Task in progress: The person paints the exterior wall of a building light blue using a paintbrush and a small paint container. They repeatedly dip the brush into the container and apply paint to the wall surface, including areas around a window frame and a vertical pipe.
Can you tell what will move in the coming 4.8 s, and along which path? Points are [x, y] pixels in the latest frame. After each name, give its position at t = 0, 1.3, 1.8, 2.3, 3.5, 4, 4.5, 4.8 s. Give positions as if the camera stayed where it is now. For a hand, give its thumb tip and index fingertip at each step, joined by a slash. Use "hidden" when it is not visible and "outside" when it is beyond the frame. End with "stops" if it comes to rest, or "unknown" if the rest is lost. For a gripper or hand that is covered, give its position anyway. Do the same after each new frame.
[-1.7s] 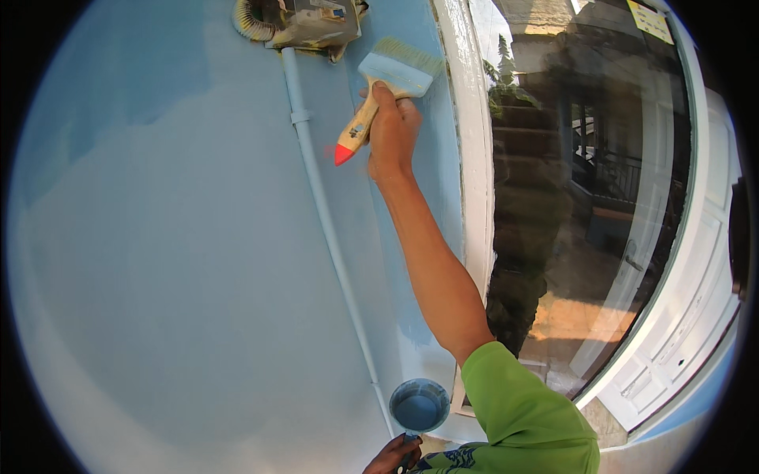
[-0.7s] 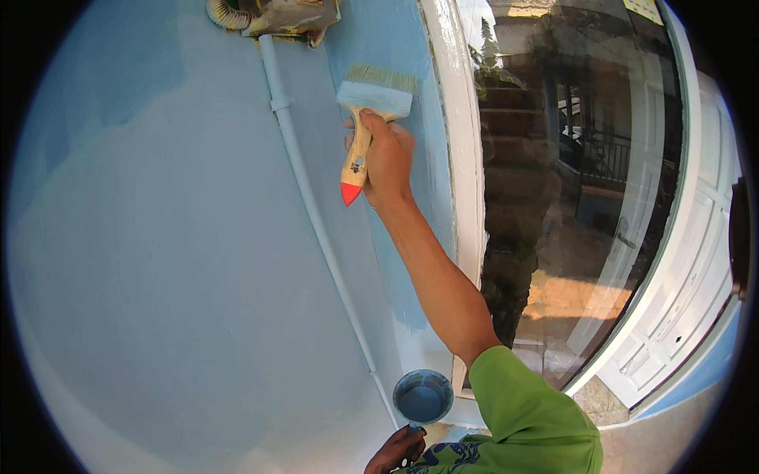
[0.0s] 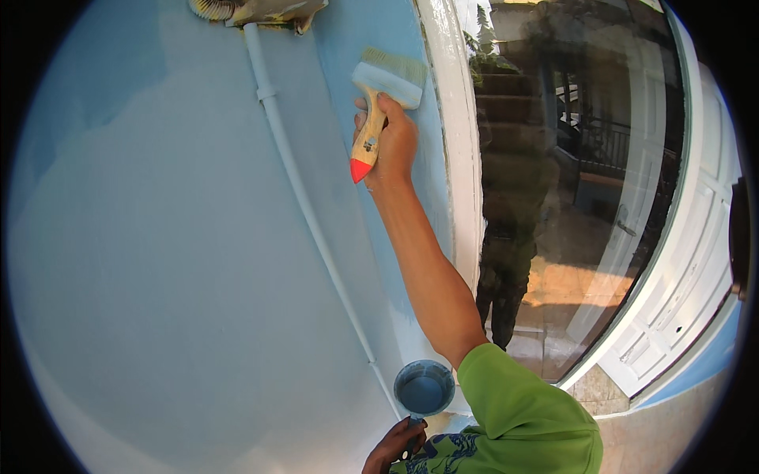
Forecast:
wide paintbrush with red-tipped wooden handle: [379, 101] [398, 118] [409, 203] [427, 192] [451, 313] [487, 239] [494, 184] [493, 174]
small blue paint container with handle: [423, 390] [421, 388] [403, 373] [414, 370] [437, 384] [438, 377] [430, 374] [432, 373]
left hand: [424, 421]/[423, 431] [422, 420]/[420, 432] [407, 411]/[411, 414] [412, 408]/[415, 413] [433, 421]/[437, 424] [437, 413]/[437, 417] stops
right hand: [381, 98]/[364, 98] [405, 108]/[376, 111] [415, 195]/[389, 200] [425, 205]/[427, 194] [457, 321]/[461, 308] [495, 223]/[501, 212] [499, 191]/[510, 174] [495, 176]/[507, 164]

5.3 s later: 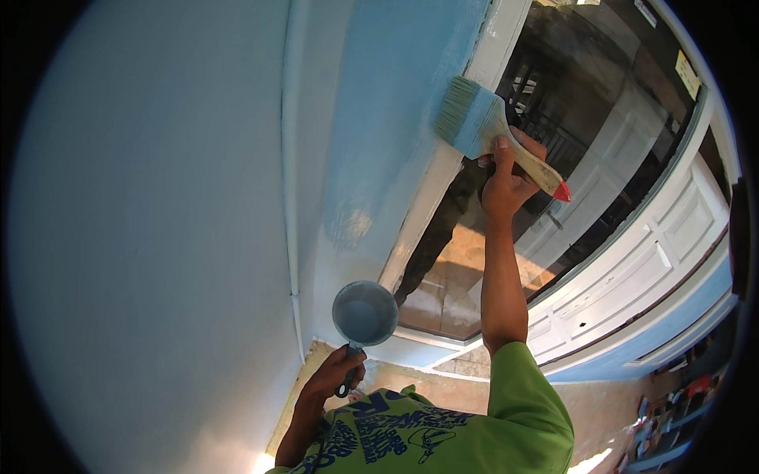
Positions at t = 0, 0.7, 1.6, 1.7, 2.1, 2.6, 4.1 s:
wide paintbrush with red-tipped wooden handle: [495, 130] [482, 154] [462, 155] [476, 126] [465, 142] [465, 151] [379, 294]
right hand: [501, 138]/[511, 132] [485, 157]/[496, 152] [465, 157]/[478, 150] [474, 131]/[487, 125] [467, 141]/[481, 135] [469, 144]/[481, 140] [373, 299]/[377, 286]

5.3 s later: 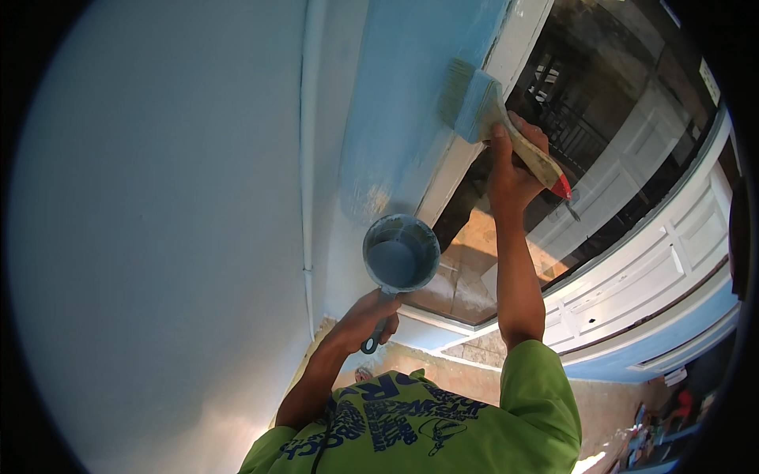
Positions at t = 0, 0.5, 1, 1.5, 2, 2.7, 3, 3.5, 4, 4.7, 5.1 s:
wide paintbrush with red-tipped wooden handle: [497, 117] [477, 133] [451, 192] [505, 132] [461, 195] [496, 143] [511, 119] [486, 151] [523, 88] [570, 1] outside
small blue paint container with handle: [401, 256] [396, 280] [393, 281] [393, 281] [394, 283] [393, 280] [392, 281] [392, 282] [392, 281] stops
left hand: [399, 301]/[398, 308] [392, 323]/[391, 328] [387, 324]/[387, 329] [388, 324]/[388, 330] [388, 325]/[389, 330] [388, 323]/[387, 329] [387, 323]/[383, 330] [387, 324]/[383, 331] [388, 323]/[382, 330] [387, 321]/[387, 325] [388, 317]/[387, 323]
right hand: [488, 135]/[500, 124] [473, 146]/[485, 136] [450, 201]/[459, 191] [498, 146]/[508, 138] [458, 203]/[468, 194] [491, 153]/[503, 144] [506, 128]/[520, 120] [485, 160]/[498, 150] [521, 94]/[535, 89] outside outside

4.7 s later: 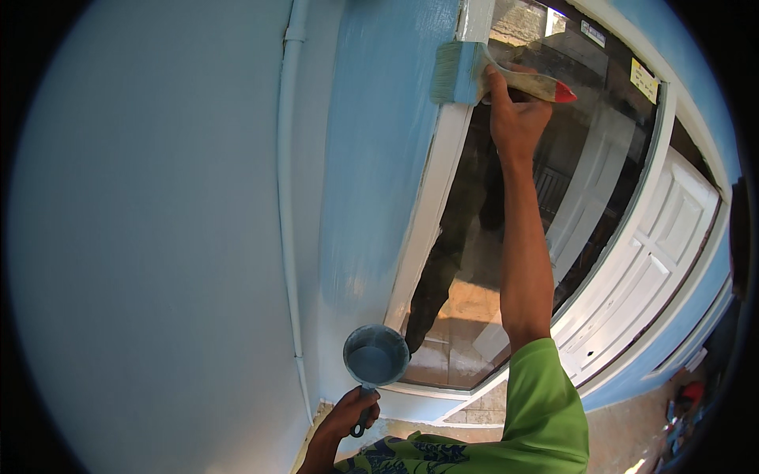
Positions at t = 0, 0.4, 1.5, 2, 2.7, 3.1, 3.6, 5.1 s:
wide paintbrush with red-tipped wooden handle: [490, 75] [503, 44] outside [446, 151] [426, 229] [461, 163] [452, 211] [423, 252]
right hand: [489, 70]/[498, 69] [504, 36]/[510, 36] outside [445, 143]/[452, 135] [423, 235]/[431, 226] [457, 172]/[469, 163] [449, 219]/[459, 211] [420, 263]/[429, 255]

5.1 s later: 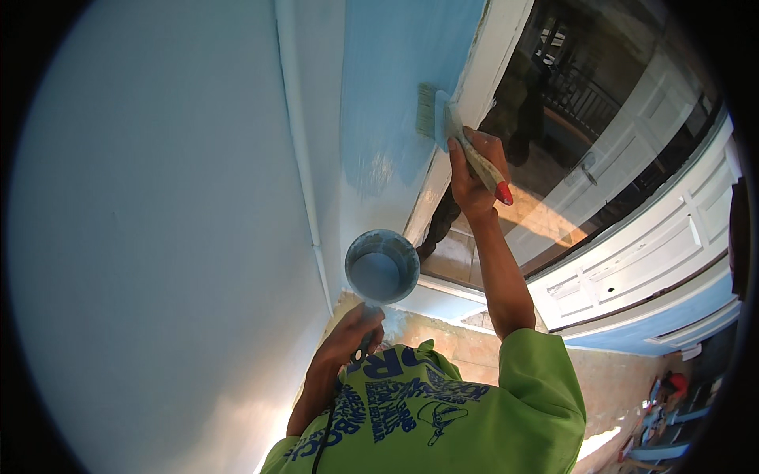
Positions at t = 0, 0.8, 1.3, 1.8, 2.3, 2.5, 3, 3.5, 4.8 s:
wide paintbrush with red-tipped wooden handle: [455, 130] [426, 163] [437, 220] [445, 193] [477, 147] [462, 164] [474, 156] [424, 221] [417, 202]
small blue paint container with handle: [382, 269] [381, 267] [381, 268] [381, 268] [381, 268] [383, 268] [382, 269] [376, 271] [364, 295]
left hand: [381, 313]/[381, 318] [380, 311]/[381, 317] [379, 312]/[382, 316] [379, 312]/[381, 317] [380, 312]/[380, 318] [380, 312]/[379, 318] [378, 313]/[380, 317] [373, 314]/[375, 316] [358, 338]/[362, 340]
right hand: [450, 144]/[463, 134] [422, 172]/[432, 161] [434, 226]/[441, 216] [440, 202]/[450, 193] [468, 163]/[487, 155] [455, 179]/[469, 170] [464, 174]/[483, 165] [439, 219]/[437, 210] [413, 222]/[415, 207]

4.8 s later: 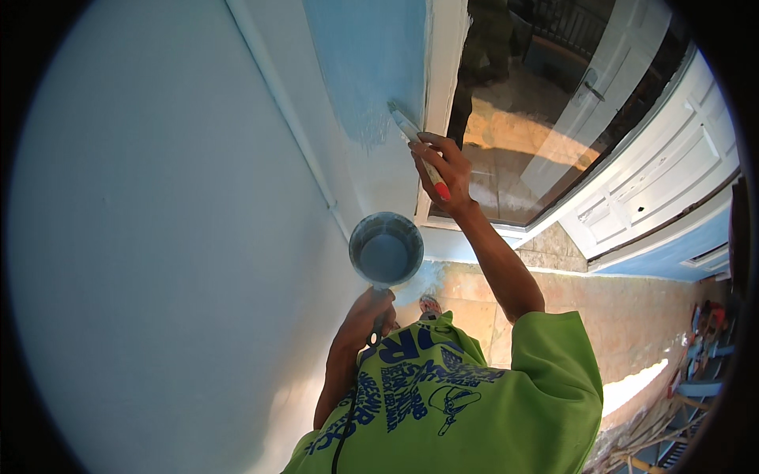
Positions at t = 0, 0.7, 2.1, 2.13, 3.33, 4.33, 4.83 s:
wide paintbrush with red-tipped wooden handle: [415, 141] [386, 240] [401, 136] [401, 133] [395, 197] [403, 177] [406, 170]
small blue paint container with handle: [385, 251] [386, 257] [387, 240] [386, 241] [381, 273] [385, 262] [390, 249]
left hand: [388, 298]/[393, 299] [397, 298]/[402, 302] [394, 276]/[397, 280] [394, 278]/[396, 282] [384, 310]/[386, 315] [385, 299]/[387, 301] [388, 289]/[391, 291]
right hand: [417, 163]/[414, 145] [390, 247]/[388, 234] [405, 144]/[405, 132] [404, 139]/[403, 127] [401, 208]/[390, 199] [400, 191]/[393, 183] [400, 182]/[395, 176]

